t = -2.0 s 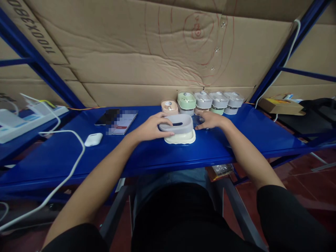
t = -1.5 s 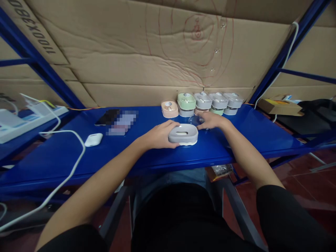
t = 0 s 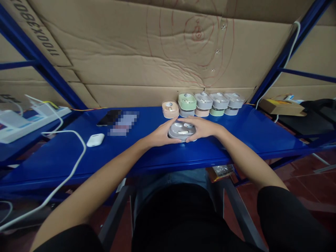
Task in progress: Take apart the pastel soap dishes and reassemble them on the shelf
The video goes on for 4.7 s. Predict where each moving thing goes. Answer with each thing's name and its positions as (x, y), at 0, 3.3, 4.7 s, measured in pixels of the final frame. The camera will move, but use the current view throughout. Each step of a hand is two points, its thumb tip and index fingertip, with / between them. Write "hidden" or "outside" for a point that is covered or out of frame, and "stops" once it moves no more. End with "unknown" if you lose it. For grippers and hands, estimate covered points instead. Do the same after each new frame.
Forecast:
grey slotted soap dish insert: (182, 133) (147, 105) (143, 105)
clear soap dish lid: (182, 129) (146, 99) (143, 99)
grey slotted soap dish insert: (234, 102) (212, 104) (203, 115)
clear soap dish lid: (234, 97) (212, 98) (204, 106)
grey slotted soap dish insert: (232, 111) (211, 113) hidden
peach soap dish: (170, 109) (149, 115) (145, 115)
left hand: (181, 142)/(181, 119) (148, 94)/(140, 89) (178, 138)/(173, 119)
right hand: (186, 143)/(174, 120) (218, 99)/(218, 96) (207, 126)/(209, 108)

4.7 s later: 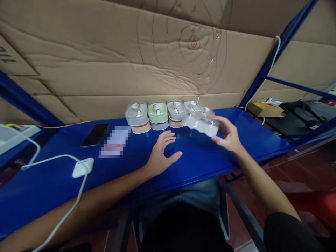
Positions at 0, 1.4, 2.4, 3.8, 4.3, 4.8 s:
grey slotted soap dish insert: (202, 125) (186, 150) (165, 136) (165, 134) (186, 149) (188, 150)
clear soap dish lid: (204, 117) (204, 135) (205, 133) stops
left hand: (181, 152)/(173, 132) (186, 161)/(186, 149) (167, 144)/(162, 137) (165, 143)/(159, 128) (184, 162)/(181, 138) (185, 164)/(182, 138)
right hand: (209, 138)/(209, 118) (202, 143)/(205, 129) (204, 140)/(209, 128) (204, 141)/(208, 129) (204, 140)/(208, 129) (204, 138)/(210, 127)

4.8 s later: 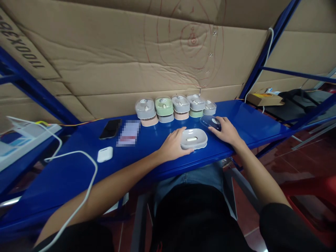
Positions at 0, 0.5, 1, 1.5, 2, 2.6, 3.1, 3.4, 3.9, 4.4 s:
grey slotted soap dish insert: (194, 139) (194, 144) (193, 142) (200, 144) (237, 119) (218, 106) stops
clear soap dish lid: (210, 122) (196, 139) (194, 138) (200, 140) (237, 115) (218, 103) stops
left hand: (192, 151)/(188, 128) (193, 157)/(185, 124) (192, 154)/(184, 126) (192, 151)/(190, 132) (191, 150)/(194, 142) (191, 149)/(194, 142) (171, 128)/(172, 127) (132, 118)/(134, 116) (132, 126)/(137, 113) (132, 125)/(136, 113)
right hand: (208, 127)/(213, 118) (196, 151)/(193, 132) (194, 152)/(189, 132) (201, 154)/(195, 134) (233, 120)/(240, 112) (222, 102)/(228, 100) (223, 99)/(226, 99) (225, 98)/(226, 102) stops

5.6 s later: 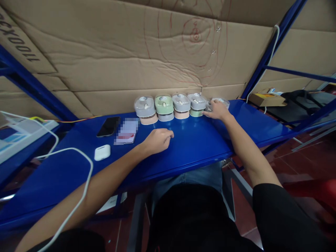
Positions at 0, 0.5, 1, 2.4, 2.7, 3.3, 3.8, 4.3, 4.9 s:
grey slotted soap dish insert: (208, 109) (217, 121) (182, 140) (171, 126) (171, 126) (187, 139) (188, 140) (189, 147) (189, 146)
clear soap dish lid: (208, 106) (216, 116) (182, 135) (205, 126) (205, 126) (205, 126) (206, 123) (191, 142) (189, 142)
left hand: (167, 136)/(173, 140) (169, 136)/(175, 137) (181, 151)/(179, 121) (172, 134)/(168, 129) (171, 135)/(168, 129) (183, 150)/(185, 141) (183, 153)/(183, 129) (186, 159)/(184, 125) (186, 158)/(184, 126)
right hand: (200, 112)/(208, 105) (210, 124)/(211, 111) (184, 152)/(172, 125) (200, 133)/(204, 121) (200, 133)/(203, 121) (201, 133)/(203, 120) (202, 130)/(206, 117) (189, 152)/(184, 131) (189, 156)/(182, 135)

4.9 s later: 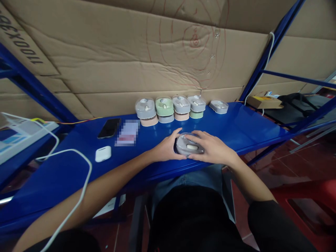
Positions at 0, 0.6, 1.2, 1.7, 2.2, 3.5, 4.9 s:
grey slotted soap dish insert: (188, 147) (187, 144) (226, 128) (237, 114) (226, 107) (222, 108) (222, 108)
clear soap dish lid: (189, 143) (187, 140) (225, 124) (237, 110) (225, 103) (221, 105) (221, 105)
grey slotted soap dish insert: (197, 106) (197, 106) (197, 106) (197, 106) (197, 106) (196, 106) (183, 136)
clear soap dish lid: (197, 100) (197, 100) (197, 100) (197, 100) (197, 100) (195, 101) (183, 131)
left hand: (186, 159)/(183, 127) (185, 154)/(182, 130) (182, 146)/(184, 139) (181, 146)/(184, 141) (182, 145)/(183, 141) (182, 145)/(184, 141) (183, 144)/(176, 123)
right hand: (189, 157)/(182, 136) (188, 155)/(181, 135) (222, 130)/(226, 118) (235, 108)/(241, 108) (226, 99)/(227, 100) (192, 109)/(196, 98) (189, 145)/(179, 123)

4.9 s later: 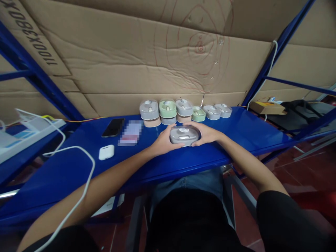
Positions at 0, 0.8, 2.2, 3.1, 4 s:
clear soap dish lid: (185, 133) (202, 126) (202, 126) (203, 121) (187, 136)
left hand: (185, 146)/(178, 125) (184, 146)/(185, 139) (184, 148)/(184, 137) (186, 150)/(180, 124) (186, 151)/(179, 126)
right hand: (191, 147)/(181, 126) (203, 136)/(199, 122) (204, 136)/(199, 122) (201, 130)/(199, 117) (190, 151)/(180, 129)

